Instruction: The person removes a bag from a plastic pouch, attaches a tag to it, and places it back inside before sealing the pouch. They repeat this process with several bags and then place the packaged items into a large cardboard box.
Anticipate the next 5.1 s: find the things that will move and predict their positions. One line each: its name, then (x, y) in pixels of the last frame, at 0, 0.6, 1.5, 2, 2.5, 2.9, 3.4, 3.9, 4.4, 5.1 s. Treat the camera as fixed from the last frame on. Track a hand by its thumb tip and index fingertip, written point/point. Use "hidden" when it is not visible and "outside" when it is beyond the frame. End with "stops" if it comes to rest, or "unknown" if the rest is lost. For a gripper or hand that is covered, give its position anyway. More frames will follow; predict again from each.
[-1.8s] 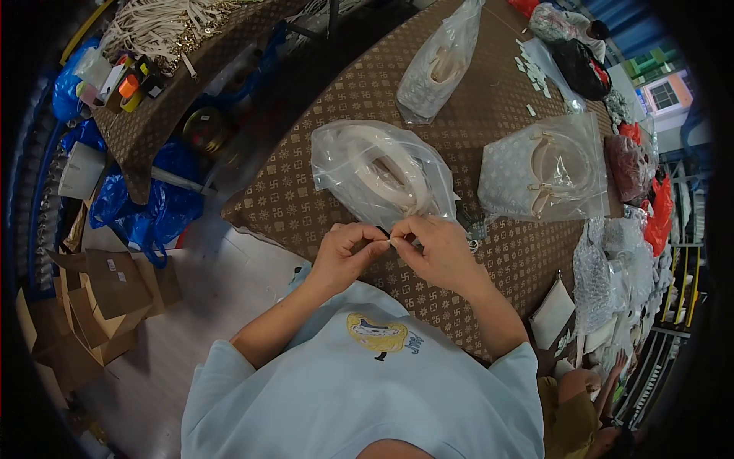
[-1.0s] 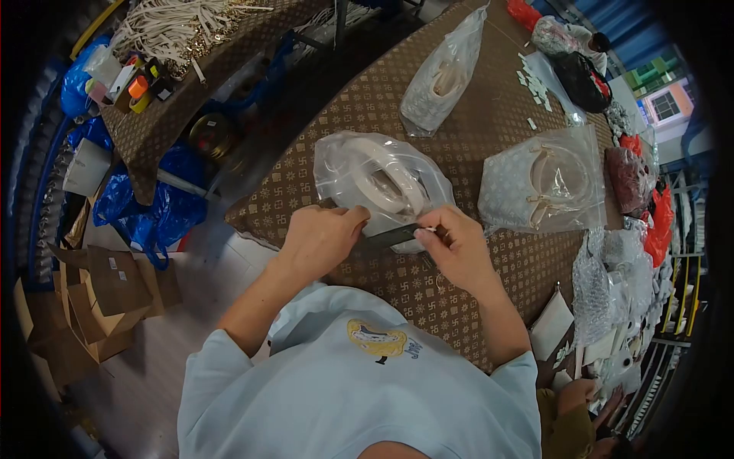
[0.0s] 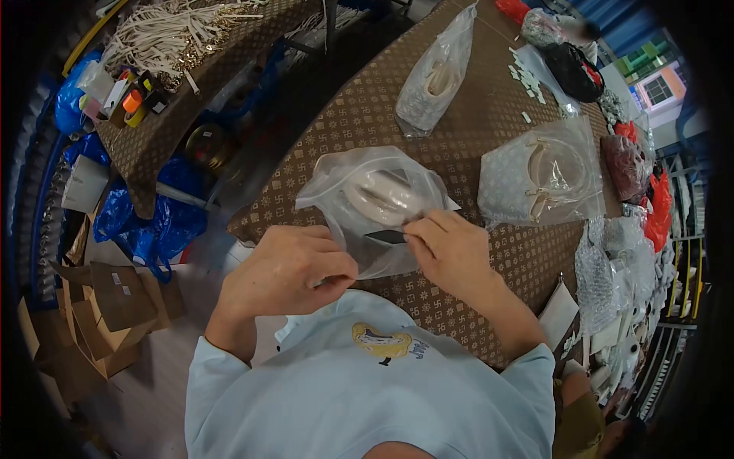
white handbag in clear zip pouch: (378, 207) (381, 197) (408, 189) (378, 156) (382, 161) (416, 221) (418, 209) (408, 203) (400, 203) (544, 157)
dark green hang tag: (387, 236) hidden hidden hidden hidden hidden hidden hidden hidden (489, 199)
left hand: (338, 284)/(345, 281) (341, 265)/(349, 253) (310, 121)/(318, 113) (490, 223)/(504, 189) (493, 213)/(492, 207) (479, 207)/(471, 200) (403, 156)/(398, 153) (306, 107)/(298, 108) (312, 189)/(301, 126) (357, 204)/(354, 181)
right hand: (412, 237)/(412, 231) (451, 214)/(458, 191) (505, 224)/(506, 219) (507, 220)/(509, 221) (507, 224)/(513, 224) (507, 233)/(514, 236) (509, 248)/(515, 248) (506, 251)/(511, 249) (460, 286)/(487, 211) (557, 189)/(558, 191)

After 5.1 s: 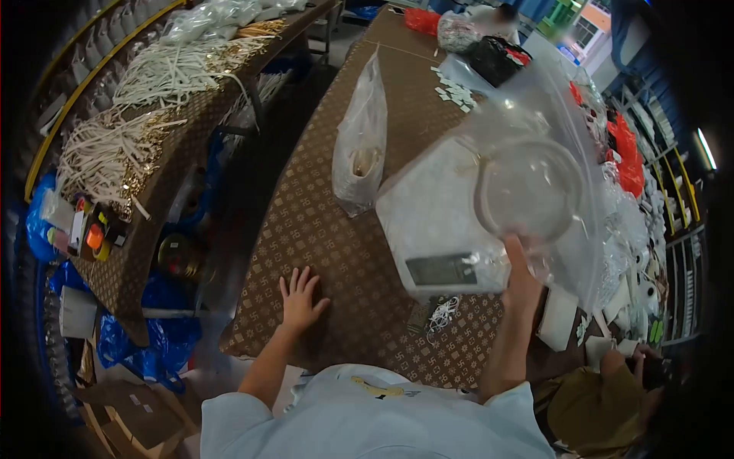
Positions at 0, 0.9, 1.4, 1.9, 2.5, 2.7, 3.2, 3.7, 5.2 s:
white handbag in clear zip pouch: (487, 207) (420, 126) stops
white handbag in clear zip pouch: (361, 143) (362, 132) (361, 209) (377, 290) (368, 288) stops
dark green hang tag: (442, 270) (409, 141) stops
dark green hang tag: hidden hidden hidden (426, 313) (401, 337) (398, 374) (413, 383) (410, 383) (382, 392)
bunch of white tag strings: (443, 316) (443, 316) (443, 316) (453, 324) (404, 391) stops
left hand: (325, 299)/(315, 278) (324, 295)/(321, 281) (312, 271)/(278, 243) (341, 291)/(360, 259) (401, 357)/(403, 345) (398, 363)/(398, 357) (415, 368)/(417, 368) (407, 371)/(409, 369) (393, 364)/(396, 362)
right hand: (509, 238)/(512, 233) (351, 184)/(389, 143) (390, 238)/(391, 219) (445, 310)/(456, 292) (414, 330)/(423, 323) (433, 340)/(432, 339) (424, 344)/(420, 349) (421, 374)/(411, 358) (399, 369)/(401, 364)

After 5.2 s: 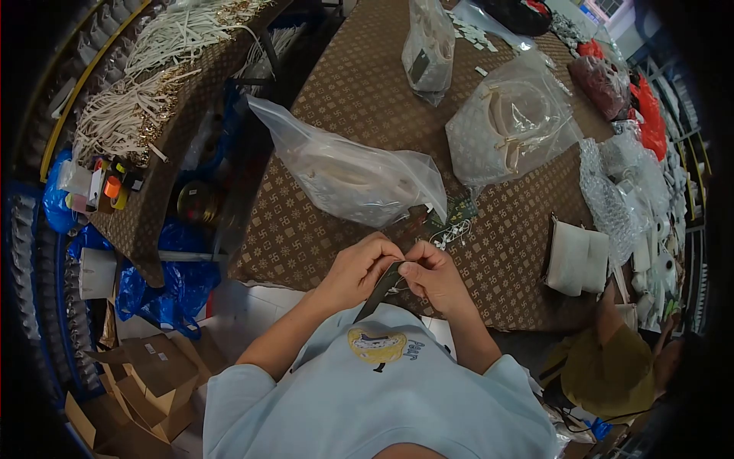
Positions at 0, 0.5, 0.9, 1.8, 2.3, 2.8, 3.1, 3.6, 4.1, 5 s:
white handbag in clear zip pouch: (356, 176) (356, 176) (348, 156) (354, 171) stops
dark green hang tag: (380, 290) hidden hidden hidden hidden (405, 235) (396, 243) (364, 226) hidden hidden
left hand: (394, 261)/(397, 258) (365, 194)/(370, 179) (357, 199)/(369, 191) (387, 182)/(387, 173) (368, 222)/(371, 217) (416, 246)/(399, 225) (383, 231)/(384, 230) (369, 226)/(362, 216) (363, 218)/(368, 216) (362, 212)/(368, 210)
right hand: (401, 269)/(404, 265) (401, 238)/(401, 230) (391, 176)/(399, 169) (400, 182)/(397, 174) (383, 217)/(374, 203) (397, 201)/(398, 200) (394, 212)/(395, 207) (375, 216)/(377, 212) (383, 220)/(383, 211) (378, 221)/(373, 213)

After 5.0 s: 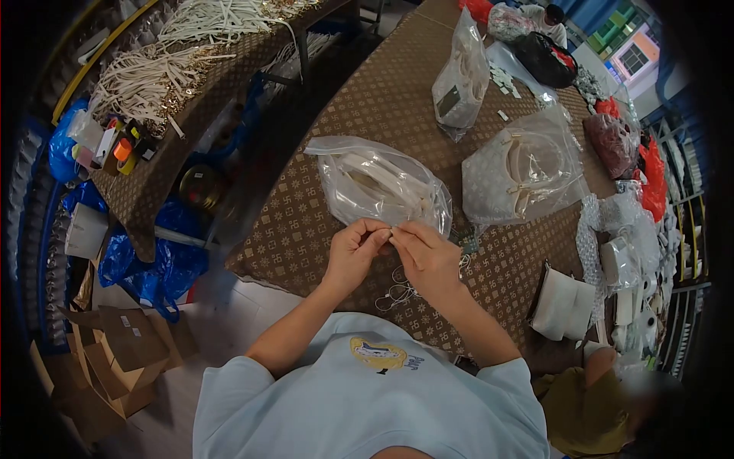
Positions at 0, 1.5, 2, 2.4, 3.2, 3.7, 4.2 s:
white handbag in clear zip pouch: (381, 184) (385, 191) (391, 192) (387, 201) (395, 193) (389, 186) (406, 183)
dark green hang tag: hidden (401, 249) (408, 245) (398, 194) (400, 219) (401, 234) (409, 232)
left hand: (384, 231)/(388, 230) (343, 210)/(342, 211) (350, 212)/(345, 213) (338, 232)/(332, 235) (324, 198)/(327, 199) (312, 118)/(320, 111) (399, 118)/(406, 92)
right hand: (399, 242)/(397, 234) (419, 232)/(424, 195) (418, 241)/(414, 224) (433, 183)/(438, 165) (463, 218)/(462, 199) (478, 193)/(481, 182) (487, 185)/(490, 180)

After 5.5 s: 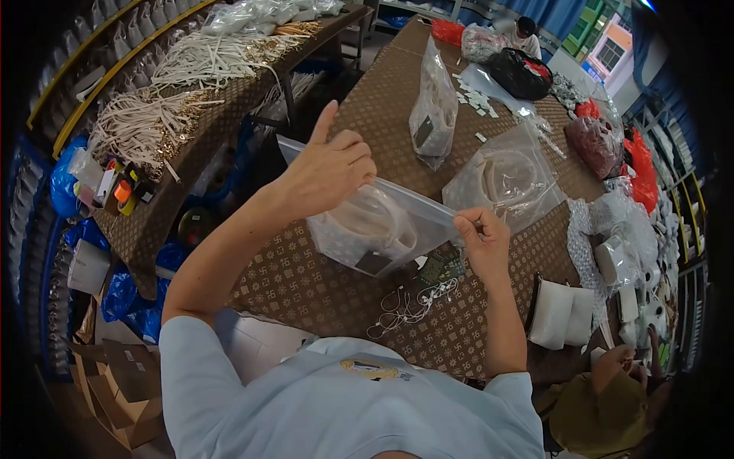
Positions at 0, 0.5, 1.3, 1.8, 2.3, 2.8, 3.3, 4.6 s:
white handbag in clear zip pouch: (369, 224) (355, 217) (390, 124) (401, 110) stops
white handbag in clear zip pouch: (505, 180) (505, 180) (505, 180) (505, 180) (492, 183) (356, 204) (348, 205) (353, 210)
dark green hang tag: (373, 263) (367, 262) (386, 161) (389, 129) stops
left hand: (368, 179)/(363, 175) (273, 143)/(270, 144) (349, 227)/(339, 207) (350, 227)/(349, 214) (345, 231)/(344, 221) (340, 252)/(318, 215) (314, 245)/(305, 209) (372, 283)/(374, 277)
right hand: (457, 218)/(459, 221) (452, 230)/(456, 230) (398, 137)/(411, 139) (435, 143)/(467, 118) (514, 167)/(525, 164) (405, 186)/(406, 168) (390, 211)/(395, 182) (412, 278)/(424, 263)

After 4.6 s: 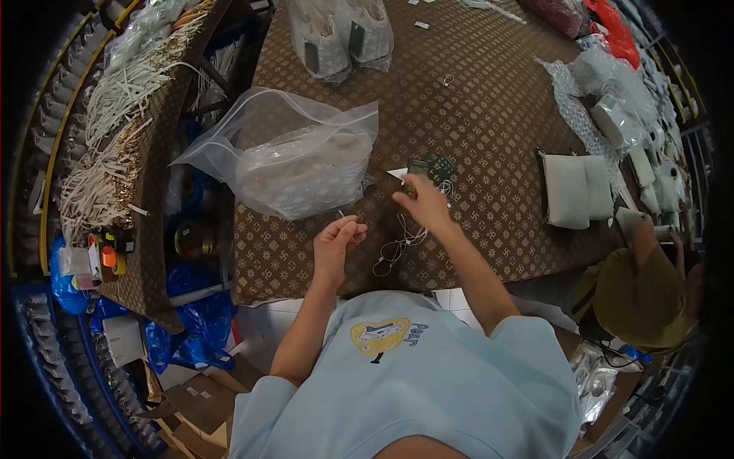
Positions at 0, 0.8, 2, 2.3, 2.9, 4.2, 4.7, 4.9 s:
dark green hang tag: (416, 174) (374, 236) (358, 249) (362, 242) (361, 247) (348, 266) hidden hidden
left hand: (351, 223)/(353, 215) (352, 234)/(360, 225) (337, 258)/(332, 231) (351, 268)/(355, 250) (342, 258)/(334, 241) (335, 245)/(332, 237) (277, 177)/(266, 155) (289, 189)/(290, 179)
right hand: (396, 198)/(404, 177) (401, 235)/(398, 244) (374, 238)/(378, 231) (357, 269)/(366, 263) (362, 251)/(367, 248) (357, 230)/(361, 214) (310, 191)/(311, 184) (300, 137)/(305, 130)

